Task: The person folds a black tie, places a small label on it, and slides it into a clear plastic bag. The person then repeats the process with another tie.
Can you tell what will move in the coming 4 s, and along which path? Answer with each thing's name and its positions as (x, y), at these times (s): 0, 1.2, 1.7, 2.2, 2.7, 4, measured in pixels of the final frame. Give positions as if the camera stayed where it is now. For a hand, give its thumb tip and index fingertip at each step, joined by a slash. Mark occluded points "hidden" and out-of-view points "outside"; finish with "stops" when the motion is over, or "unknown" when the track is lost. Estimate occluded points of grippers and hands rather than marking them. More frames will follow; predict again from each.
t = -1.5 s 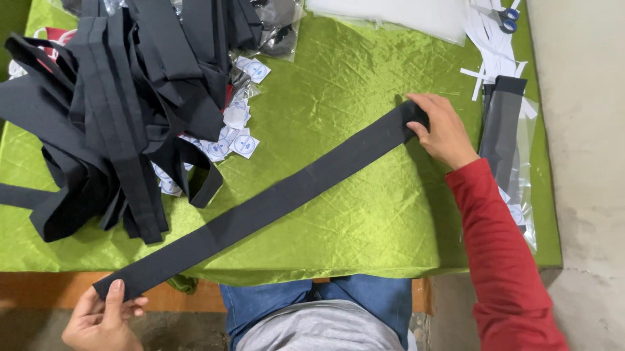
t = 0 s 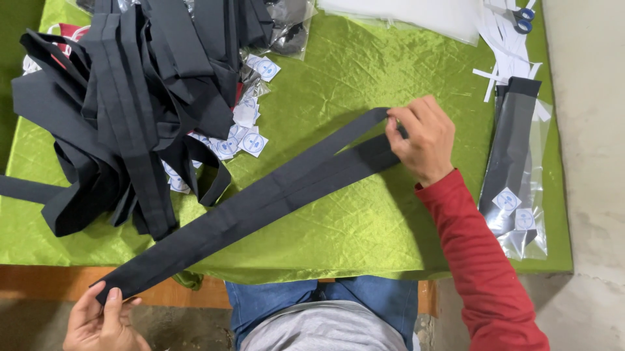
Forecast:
black tie: (259, 205) (287, 203) stops
left hand: (114, 289)/(103, 285) (130, 297)/(135, 290) (114, 290)/(109, 299) (126, 289)/(103, 276) (129, 294)/(118, 288) (132, 290)/(120, 277)
right hand: (394, 113)/(395, 117) (412, 146)/(411, 148) (412, 147)/(411, 147) (413, 146)/(412, 145) (414, 152)/(411, 144) (409, 155)/(413, 143)

